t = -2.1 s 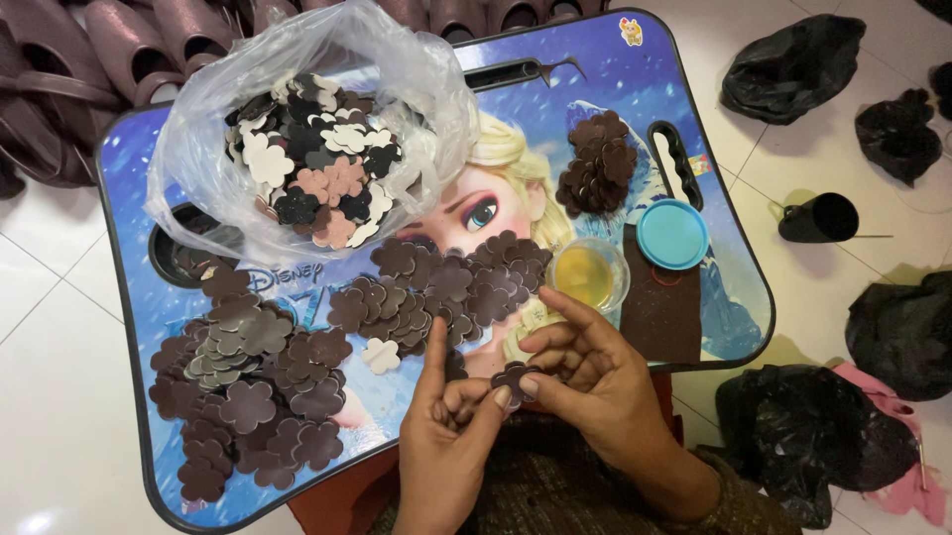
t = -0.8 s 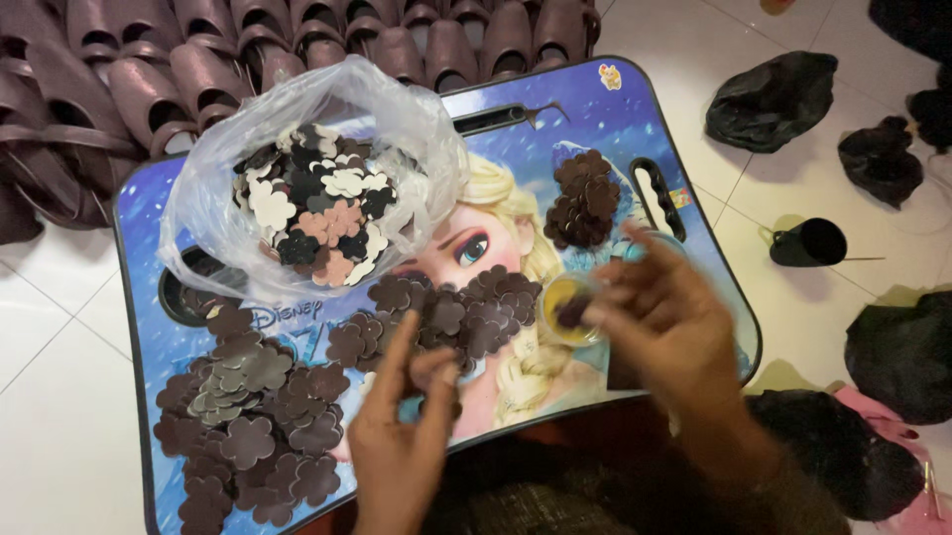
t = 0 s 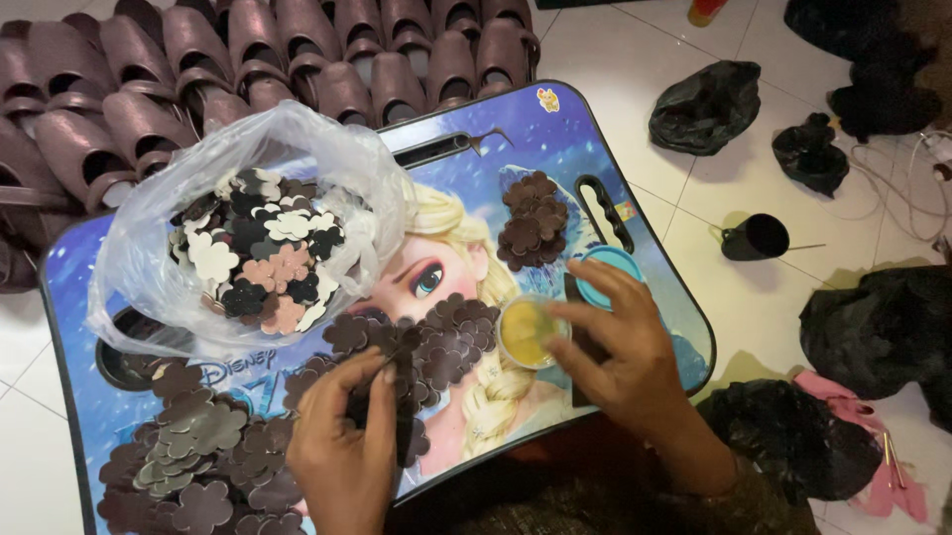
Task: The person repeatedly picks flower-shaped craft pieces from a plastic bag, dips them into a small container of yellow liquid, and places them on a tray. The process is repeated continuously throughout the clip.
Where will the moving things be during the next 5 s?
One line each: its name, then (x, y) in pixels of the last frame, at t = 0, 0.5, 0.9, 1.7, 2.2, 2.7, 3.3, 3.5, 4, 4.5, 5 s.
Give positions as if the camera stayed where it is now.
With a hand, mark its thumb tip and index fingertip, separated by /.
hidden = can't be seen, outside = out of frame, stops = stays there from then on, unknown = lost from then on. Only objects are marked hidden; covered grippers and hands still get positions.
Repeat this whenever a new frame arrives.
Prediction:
dark brown flower cutout: (394, 345) (435, 405) (445, 407) (444, 421) stops
left hand: (385, 374)/(371, 367) (424, 420)/(416, 399) (432, 422)/(426, 401) (439, 426)/(411, 377) (446, 429)/(438, 400) (280, 349)/(270, 332) (250, 295)/(237, 298) (213, 289)/(226, 297) (236, 282)/(217, 275) (301, 198)/(290, 188) (352, 213)/(326, 180)
right hand: (544, 343)/(551, 304) (508, 396)/(530, 334) (512, 394)/(536, 336) (532, 457)/(530, 416) (533, 435)/(509, 415) (558, 394)/(558, 368) (549, 382)/(567, 354) (546, 383)/(563, 353) (544, 382)/(559, 355) (539, 392)/(557, 363) (537, 395)/(557, 368)

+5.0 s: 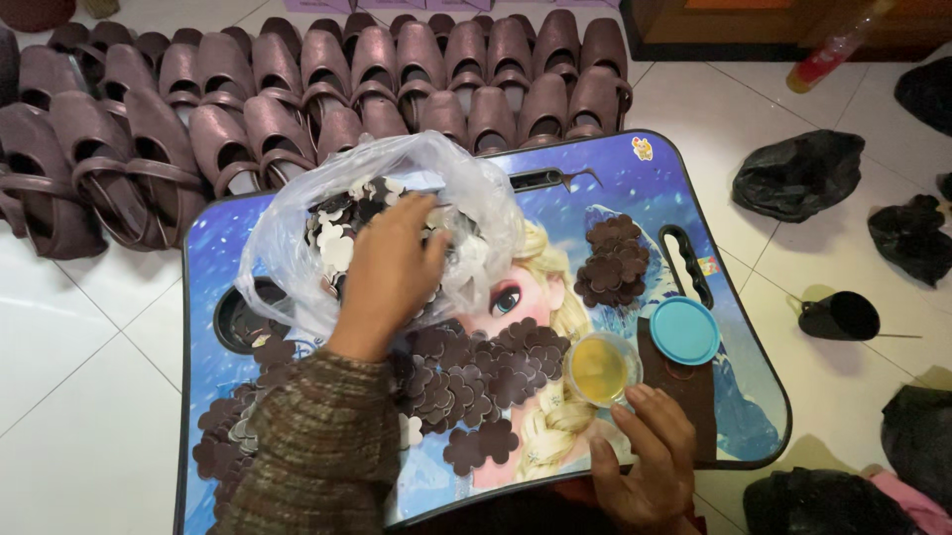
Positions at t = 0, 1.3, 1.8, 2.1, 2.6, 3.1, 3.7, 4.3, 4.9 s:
brown flower cutout with white backing: hidden hidden hidden hidden hidden hidden hidden (411, 323) (499, 423)
left hand: (446, 229)/(429, 196) (355, 294)/(355, 253) (415, 291)/(389, 259) (407, 269)/(393, 259) (398, 260)/(390, 252) (383, 243)/(410, 237) (431, 287)/(419, 251) (413, 328)/(404, 292) (492, 439)/(489, 395)
right hand: (597, 433)/(623, 409) (595, 431)/(619, 408) (596, 432)/(617, 410) (595, 433)/(620, 412) (597, 431)/(619, 410) (594, 433)/(617, 412) (594, 431)/(615, 410) (590, 434)/(612, 410) (570, 472)/(588, 428)

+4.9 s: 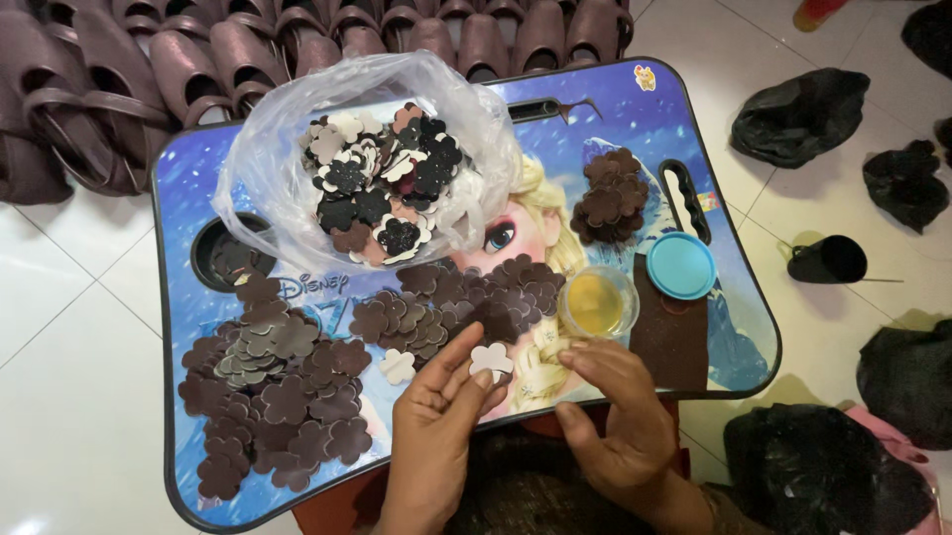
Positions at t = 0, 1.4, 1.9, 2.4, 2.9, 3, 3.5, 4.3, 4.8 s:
dark brown flower cutout: (491, 376) (491, 376) (491, 376) (491, 376) (491, 376) (491, 376) (491, 376) (487, 378) (504, 398)
brown flower cutout with white backing: (491, 361) (515, 396) (515, 399) (510, 399) (516, 443) (514, 446) (519, 463) (550, 385) (530, 417)
left hand: (484, 376)/(480, 335) (491, 411)/(491, 360) (491, 411)/(483, 357) (486, 403)/(475, 351) (490, 433)/(479, 366) (491, 436)/(477, 366) (498, 443)/(493, 372) (490, 387)/(477, 368) (484, 400)/(492, 366)
right hand: (562, 404)/(581, 360) (550, 428)/(528, 402) (542, 425)/(521, 396) (555, 438)/(535, 415) (540, 445)/(547, 409) (541, 452)/(548, 406) (543, 468)/(544, 420) (576, 396)/(597, 337) (557, 416)/(566, 337)

